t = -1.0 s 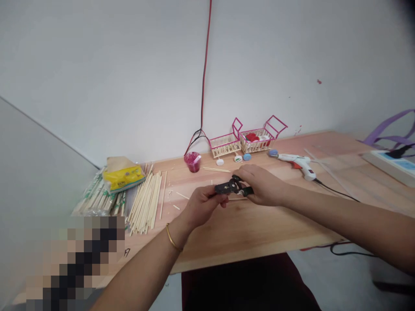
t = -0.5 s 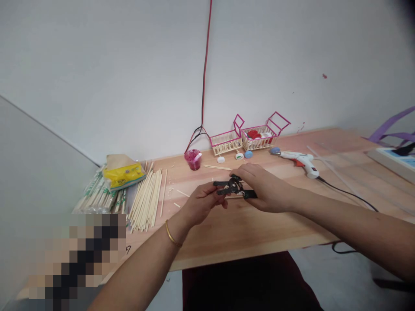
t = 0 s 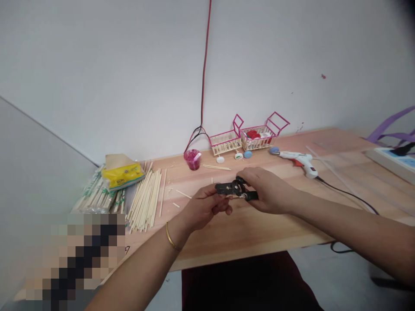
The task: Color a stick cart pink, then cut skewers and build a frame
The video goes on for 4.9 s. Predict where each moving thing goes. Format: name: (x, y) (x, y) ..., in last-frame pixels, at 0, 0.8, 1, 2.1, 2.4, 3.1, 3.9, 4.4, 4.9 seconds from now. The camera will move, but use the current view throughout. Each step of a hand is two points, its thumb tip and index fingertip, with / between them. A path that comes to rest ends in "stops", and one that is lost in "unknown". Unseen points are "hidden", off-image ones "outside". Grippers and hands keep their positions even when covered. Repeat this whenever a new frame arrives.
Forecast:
dark green-handled cutting pliers: (237, 187) (252, 190) (258, 207) (277, 170) stops
short wooden skewer piece: hidden (224, 192) (223, 191) (213, 171) (218, 170) (216, 176) (214, 181) stops
short wooden skewer piece: hidden hidden hidden (218, 174) (224, 173) (243, 182) (244, 183) hidden hidden
left hand: (228, 194)/(230, 197) (226, 193)/(228, 199) (223, 191)/(227, 191) (219, 170)/(213, 168) (225, 169)/(220, 170) (213, 178)/(211, 170) (213, 180)/(214, 181) (208, 189)/(207, 195) (211, 191)/(210, 198)
right hand: (246, 195)/(239, 185) (260, 207)/(245, 199) (275, 214)/(247, 195) (222, 180)/(222, 182) (225, 176)/(229, 174) (246, 189)/(245, 183) (244, 189)/(247, 185) (236, 178)/(234, 180) (234, 182)/(232, 184)

